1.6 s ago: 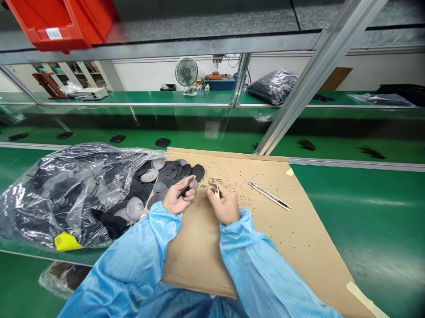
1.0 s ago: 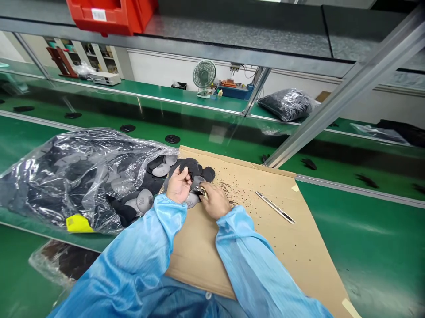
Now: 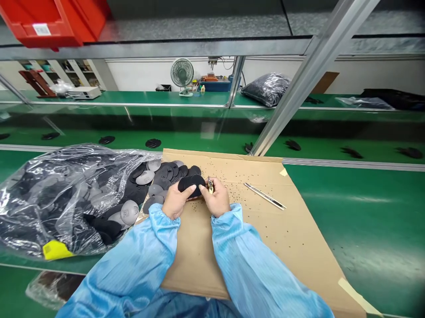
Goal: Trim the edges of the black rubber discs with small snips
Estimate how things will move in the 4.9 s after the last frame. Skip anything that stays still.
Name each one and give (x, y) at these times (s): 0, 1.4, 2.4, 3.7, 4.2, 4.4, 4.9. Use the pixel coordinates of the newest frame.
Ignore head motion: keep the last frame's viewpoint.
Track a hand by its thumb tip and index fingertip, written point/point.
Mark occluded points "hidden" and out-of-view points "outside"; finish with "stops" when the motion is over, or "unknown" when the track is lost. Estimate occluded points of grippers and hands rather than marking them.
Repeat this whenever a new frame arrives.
small metal snips: (211, 185) (206, 190) (232, 183) (231, 181) (226, 178) (203, 189) (199, 191)
stack of black rubber discs: (190, 185) (191, 187) hidden hidden (179, 143) stops
stack of black rubber discs: (248, 148) (248, 148) (254, 147) (252, 131) (192, 176) (178, 182) (174, 182)
left hand: (195, 186)/(193, 180) (193, 184)/(193, 179) (246, 150)/(242, 149) (240, 140)/(235, 137) (187, 170)/(182, 166) (183, 179)/(178, 171) (183, 178)/(180, 171)
right hand: (200, 185)/(204, 185) (200, 187)/(196, 186) (229, 176)/(226, 177) (226, 176)/(228, 176) (218, 177)/(225, 167) (200, 189)/(201, 176) (197, 191)/(196, 181)

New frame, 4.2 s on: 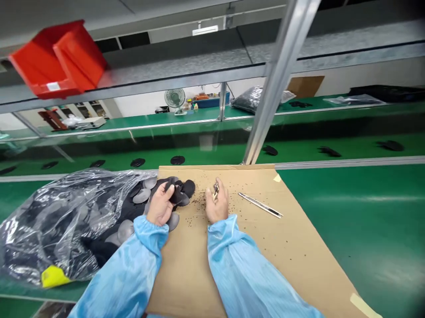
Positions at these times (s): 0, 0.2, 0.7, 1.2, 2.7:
small metal snips: (216, 190) (194, 203) (191, 205) (194, 206) (186, 212)
stack of black rubber discs: (174, 191) (168, 197) (168, 198) (169, 199) (173, 205)
left hand: (176, 185)/(173, 182) (173, 195)/(170, 187) (173, 194)/(172, 187) (174, 194)/(172, 191) (176, 196)/(180, 194)
right hand: (208, 189)/(215, 179) (191, 203)/(191, 190) (189, 205)/(188, 195) (196, 207)/(189, 197) (190, 216)/(183, 205)

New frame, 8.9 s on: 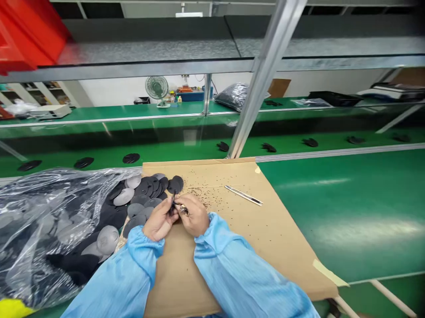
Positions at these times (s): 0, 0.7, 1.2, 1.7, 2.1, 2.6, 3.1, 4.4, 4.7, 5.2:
small metal snips: (183, 210) (212, 189) (214, 188) (213, 189) (212, 191) (213, 190) (209, 189) (182, 206) (183, 207) (186, 202)
stack of black rubber discs: (173, 206) (191, 191) (199, 200) (183, 160) (142, 160) stops
stack of black rubber discs: (222, 147) (222, 147) (222, 147) (222, 147) (222, 147) (223, 145) (184, 160) (153, 209) stops
left hand: (174, 197)/(176, 199) (177, 191)/(175, 186) (172, 205)/(180, 204) (170, 162)/(175, 159) (204, 153)/(203, 149) (219, 151)/(213, 142) (178, 160)/(173, 158) (164, 199)/(162, 191) (163, 199)/(161, 192) (165, 200)/(158, 194)
right hand: (180, 206)/(174, 203) (205, 185)/(203, 186) (206, 184)/(203, 185) (206, 185)/(203, 187) (206, 185)/(203, 188) (210, 184)/(206, 188) (199, 186)/(207, 181) (179, 209)/(176, 199) (182, 208)/(176, 202) (182, 206)/(177, 199)

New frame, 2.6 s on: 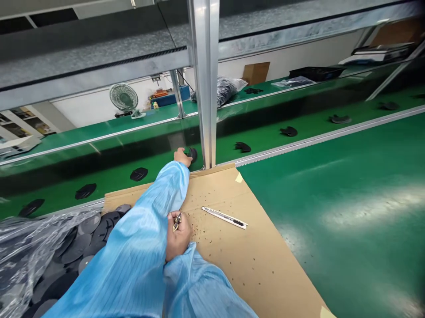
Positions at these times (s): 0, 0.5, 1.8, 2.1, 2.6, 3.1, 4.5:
small metal snips: (177, 222) (173, 220) (135, 255) (137, 255) (141, 248) (139, 252) (134, 264)
stack of black rubber discs: (192, 155) (114, 202) (62, 296) (61, 295) (64, 291) (75, 280) (80, 290)
left hand: (193, 161)/(185, 151) (124, 194)/(122, 190) (101, 257)/(109, 238) (100, 257)/(108, 240) (104, 258)/(106, 243) (102, 251)/(109, 239) (110, 253)/(120, 244)
right hand: (171, 214)/(168, 220) (157, 220)/(172, 208) (129, 262)/(128, 245) (135, 258)/(129, 249) (136, 254)/(131, 244) (135, 259)/(131, 245) (139, 266)/(133, 259)

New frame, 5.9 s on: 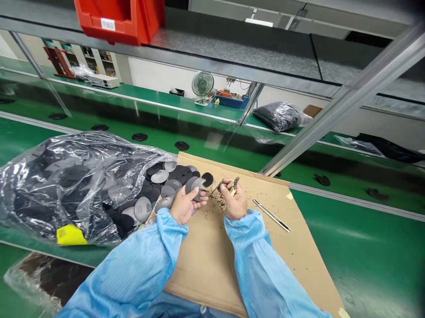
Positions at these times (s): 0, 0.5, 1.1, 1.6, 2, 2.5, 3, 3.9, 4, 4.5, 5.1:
small metal snips: (234, 185) (225, 197) (224, 197) (226, 197) (222, 205) (221, 206) (265, 205) (265, 203) (264, 204) (274, 205) (234, 208)
stack of black rubber discs: (196, 188) (198, 192) (200, 197) (201, 197) (200, 200) (200, 199) (201, 173) (206, 162) (207, 161) (209, 156) (209, 156)
stack of black rubber discs: hidden hidden hidden hidden hidden hidden hidden (256, 166) (256, 166) (263, 195) (217, 197)
left hand: (201, 186)/(199, 186) (210, 197)/(201, 186) (210, 198)/(207, 190) (211, 197)/(209, 191) (207, 195)/(208, 198) (210, 196)/(209, 197) (216, 174)/(211, 169) (260, 169)/(257, 167) (258, 167)/(255, 166) (247, 190)/(246, 190) (220, 198)/(214, 192)
right hand: (220, 185)/(221, 181) (216, 197)/(216, 194) (214, 198)/(214, 194) (214, 197)/(215, 196) (216, 201)/(213, 198) (216, 201)/(212, 199) (258, 198)/(255, 197) (264, 199)/(261, 199) (263, 198)/(260, 199) (271, 199)/(265, 194) (224, 199)/(225, 200)

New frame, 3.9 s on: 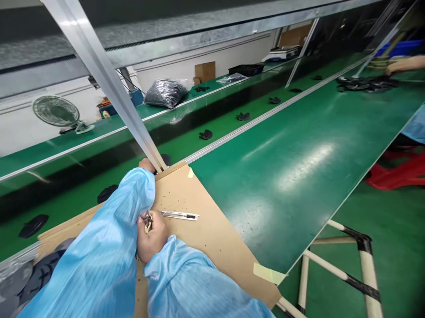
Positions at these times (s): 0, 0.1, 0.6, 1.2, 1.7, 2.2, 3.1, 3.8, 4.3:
small metal snips: (147, 221) (148, 221) (148, 221) (98, 278) (103, 257) (89, 281) (98, 274) (87, 296) (93, 293)
stack of black rubber discs: (99, 207) (100, 205) (104, 194) stops
stack of black rubber discs: (153, 166) (152, 166) (124, 224) (66, 286) (54, 295) (48, 302) (45, 294) (56, 302) (58, 307)
left hand: (161, 165)/(158, 165) (157, 165)/(155, 166) (111, 232)/(114, 230) (57, 295)/(72, 275) (48, 290)/(59, 270) (44, 296)/(56, 274) (34, 300)/(47, 282) (50, 287)/(65, 278) (50, 290)/(69, 279)
right hand: (142, 219)/(141, 221) (141, 219)/(141, 220) (134, 223)/(138, 213) (70, 285)/(90, 271) (89, 269)/(99, 244) (83, 292)/(84, 270) (92, 282)/(88, 267) (87, 301)/(79, 286) (103, 292)/(90, 289)

